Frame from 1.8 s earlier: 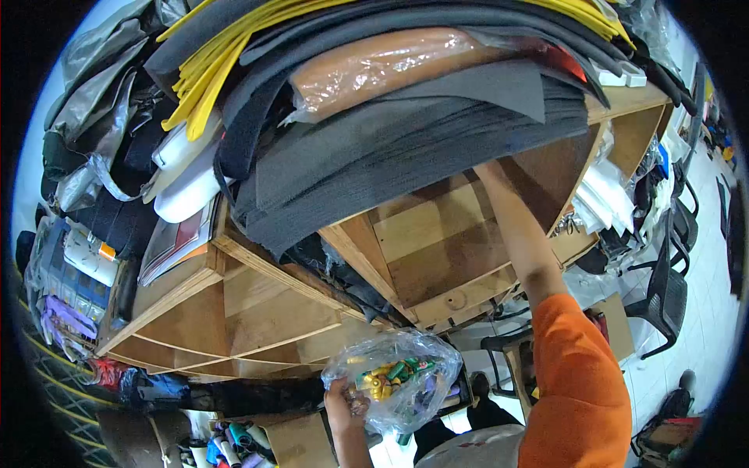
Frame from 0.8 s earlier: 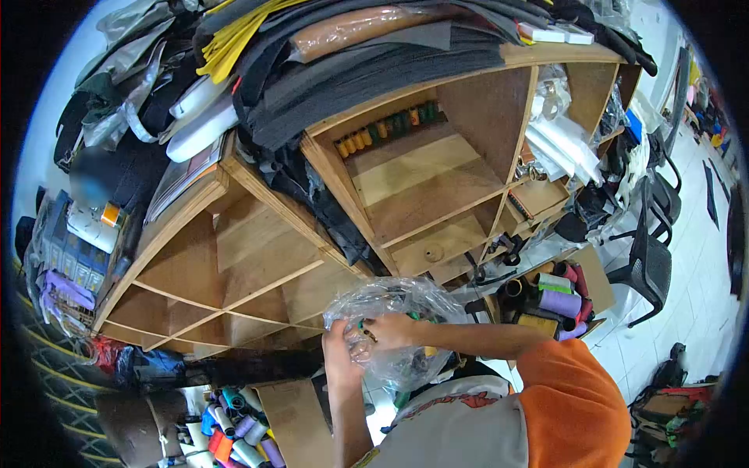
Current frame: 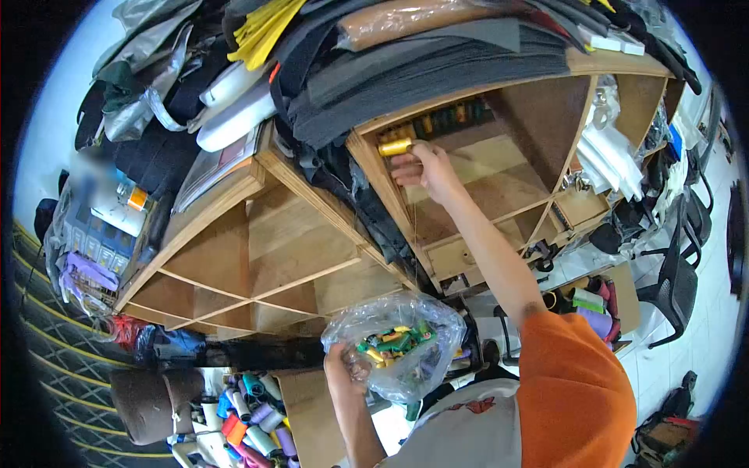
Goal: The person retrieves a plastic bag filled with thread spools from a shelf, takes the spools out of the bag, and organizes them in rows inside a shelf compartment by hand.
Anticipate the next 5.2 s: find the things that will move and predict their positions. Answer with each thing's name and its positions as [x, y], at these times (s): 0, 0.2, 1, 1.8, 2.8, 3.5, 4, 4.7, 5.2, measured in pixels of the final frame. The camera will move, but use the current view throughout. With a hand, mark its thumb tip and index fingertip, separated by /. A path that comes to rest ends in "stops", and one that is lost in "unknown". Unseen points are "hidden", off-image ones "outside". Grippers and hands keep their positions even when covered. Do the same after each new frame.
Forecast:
clear plastic bag of thread spools: [396, 346] [395, 339] [398, 346] [392, 363] [403, 359] [387, 352] [387, 347] [411, 358] [419, 381]
yellow thread spool: [396, 147] [405, 158] [381, 338] [352, 373] [393, 147] [388, 149] [388, 149] hidden hidden
yellow thread spool: hidden hidden hidden hidden hidden hidden [388, 329] [377, 326] [361, 320]
left hand: [342, 343]/[347, 343] [339, 334]/[347, 334] [340, 328]/[341, 314] [332, 335]/[338, 329] [339, 353]/[346, 349] [321, 345]/[330, 344] [328, 334]/[335, 331] [366, 337]/[353, 314] [365, 342]/[353, 329]
right hand: [416, 142]/[404, 146] [428, 152]/[416, 158] [384, 326]/[376, 310] [373, 359]/[361, 333] [392, 137]/[393, 134] [402, 151]/[405, 154] [398, 331]/[394, 323] [387, 329]/[384, 319] [359, 336]/[369, 325]

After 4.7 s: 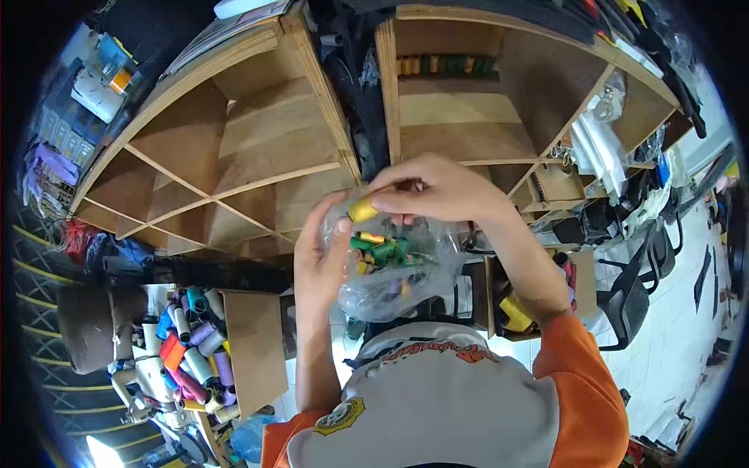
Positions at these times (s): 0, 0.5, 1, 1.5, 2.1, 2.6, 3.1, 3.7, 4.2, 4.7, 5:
clear plastic bag of thread spools: [392, 257] [397, 286] [383, 295] [381, 294] [369, 303] [356, 300] [361, 304] [364, 310] [359, 320] stops
yellow thread spool: [364, 211] [349, 197] [327, 209] [353, 225] [348, 237] [335, 247] [342, 252] [341, 250] [332, 264] stops
left hand: [347, 223]/[336, 198] [346, 227]/[333, 214] [333, 231]/[326, 219] [352, 244]/[342, 227] [345, 258]/[336, 236] [334, 265]/[327, 245] [341, 271]/[332, 255] [339, 271]/[329, 254] [330, 287]/[322, 270] stops
right hand: [380, 207]/[373, 203] [350, 205]/[358, 204] [345, 229]/[346, 220] [328, 184]/[329, 187] [381, 122]/[377, 114] [527, 56]/[521, 66] [538, 121]/[505, 88] [370, 258]/[366, 249] [364, 268]/[359, 264] [365, 286]/[357, 281] [368, 279]/[370, 273]

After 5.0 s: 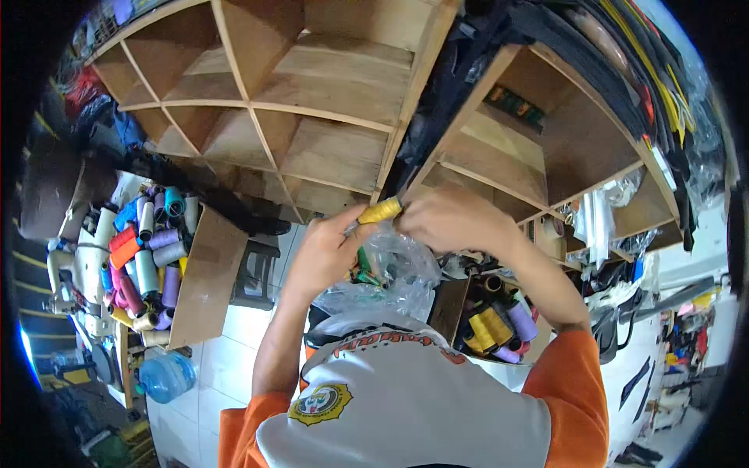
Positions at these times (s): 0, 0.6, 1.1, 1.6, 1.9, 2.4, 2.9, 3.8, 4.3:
clear plastic bag of thread spools: [382, 274] [381, 271] [376, 264] [381, 269] [377, 269] [381, 271] [377, 267] [405, 265] [439, 258]
yellow thread spool: [380, 211] [382, 205] [371, 198] [388, 214] [373, 204] [388, 214] [374, 200] [406, 187] [472, 180]
left hand: [370, 231]/[365, 212] [374, 227]/[375, 210] [364, 219]/[360, 202] [379, 231]/[376, 216] [367, 227]/[364, 216] [380, 232]/[376, 217] [371, 220]/[371, 210] [387, 211]/[383, 204] [432, 204]/[420, 208]
right hand: [412, 233]/[413, 229] [412, 225]/[412, 223] [412, 222]/[404, 220] [405, 202]/[407, 202] [409, 232]/[412, 232] [399, 199]/[405, 201] [400, 203]/[398, 203] [386, 197]/[378, 190] [446, 184]/[445, 180]

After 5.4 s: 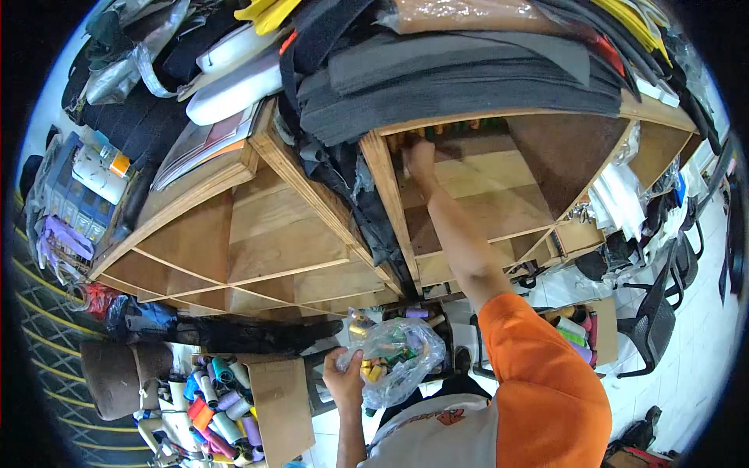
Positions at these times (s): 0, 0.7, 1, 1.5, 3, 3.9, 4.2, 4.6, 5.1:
clear plastic bag of thread spools: [392, 358] [394, 360] [393, 357] [408, 361] [387, 357] [403, 352] [403, 346] [387, 350] [379, 353]
green thread spool: hidden hidden hidden [398, 351] [416, 136] [416, 136] hidden hidden hidden
yellow thread spool: hidden hidden hidden hidden hidden [399, 336] [451, 258] [439, 205] [428, 163]
left hand: [359, 353]/[347, 353] [358, 357]/[346, 345] [352, 350]/[355, 344] [356, 339]/[361, 338] [338, 346]/[342, 348] [355, 332]/[357, 333] [351, 328]/[353, 330] [334, 343]/[335, 347] [329, 348]/[330, 354]
right hand: [405, 143]/[407, 143] [428, 167]/[426, 168] [391, 372]/[388, 372] [401, 361]/[398, 345] [435, 318]/[421, 324] [405, 345]/[409, 334] [458, 270]/[447, 252] [426, 140]/[433, 135] [426, 136]/[428, 129]

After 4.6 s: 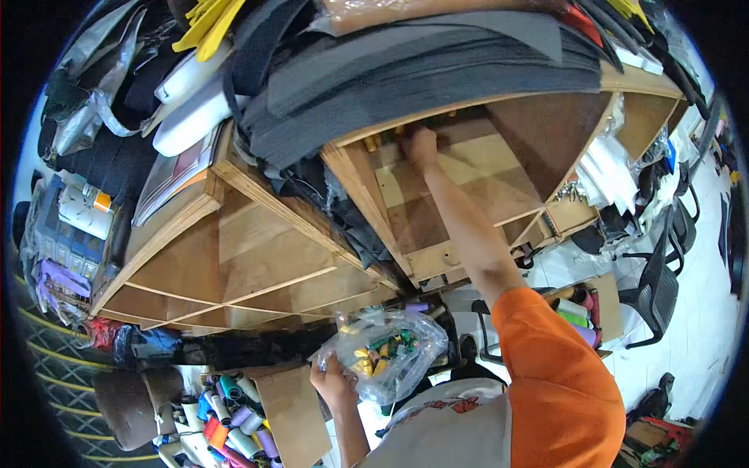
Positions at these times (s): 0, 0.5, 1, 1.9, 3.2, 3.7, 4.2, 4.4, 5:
clear plastic bag of thread spools: [385, 353] [378, 357] [376, 351] [377, 362] [361, 358] [375, 367] [378, 363] [374, 359] [370, 357]
yellow thread spool: [418, 204] [404, 159] [395, 131] stops
green thread spool: hidden hidden hidden [433, 136] [404, 128] stops
left hand: [331, 352]/[333, 356] [328, 357]/[329, 362] [329, 345]/[332, 343] [323, 355]/[325, 360] [314, 356]/[317, 360] [317, 363]/[322, 365] [326, 360]/[325, 362] [322, 360]/[322, 362] [320, 355]/[321, 359]
right hand: [402, 134]/[409, 129] [401, 131]/[404, 123] [389, 341]/[378, 340] [432, 145]/[441, 125] [367, 360]/[364, 359] [364, 350]/[361, 343] [432, 138]/[443, 124] [426, 124]/[427, 113] [424, 123]/[425, 121]

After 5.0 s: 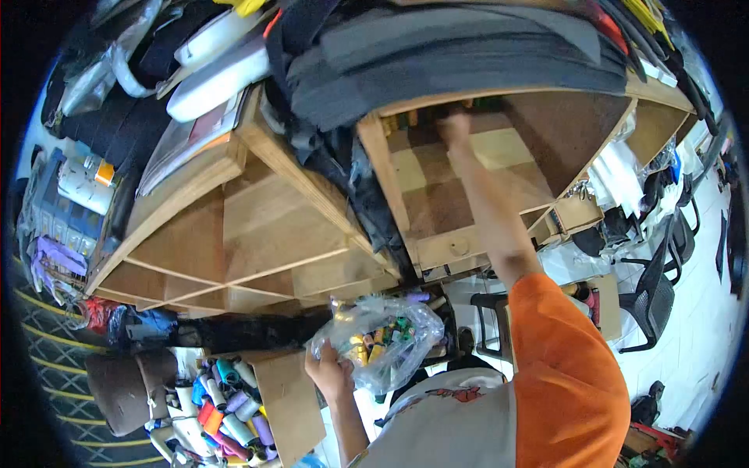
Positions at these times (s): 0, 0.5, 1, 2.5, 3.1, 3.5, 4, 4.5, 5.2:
clear plastic bag of thread spools: [378, 343] [378, 343] [380, 356] [377, 345] [398, 358] [394, 348] [388, 340] [380, 345] [391, 357]
gray thread spool: hidden hidden [383, 353] [441, 111] stops
pink thread spool: hidden hidden hidden hidden hidden [471, 232] [460, 152] [451, 110] [451, 110]
left hand: [327, 339]/[328, 344] [324, 338]/[328, 340] [323, 346]/[328, 348] [329, 341]/[331, 342] [345, 346]/[347, 348] [341, 339]/[343, 345] [335, 338]/[335, 344] [328, 342]/[328, 351] [342, 349]/[344, 352]
right hand: [441, 111]/[442, 110] [361, 336]/[356, 328] [391, 366]/[377, 343] [398, 332]/[392, 328] [390, 347]/[390, 341] [483, 227]/[478, 209] [454, 88]/[461, 76] [462, 103]/[465, 99] [391, 341]/[385, 340]

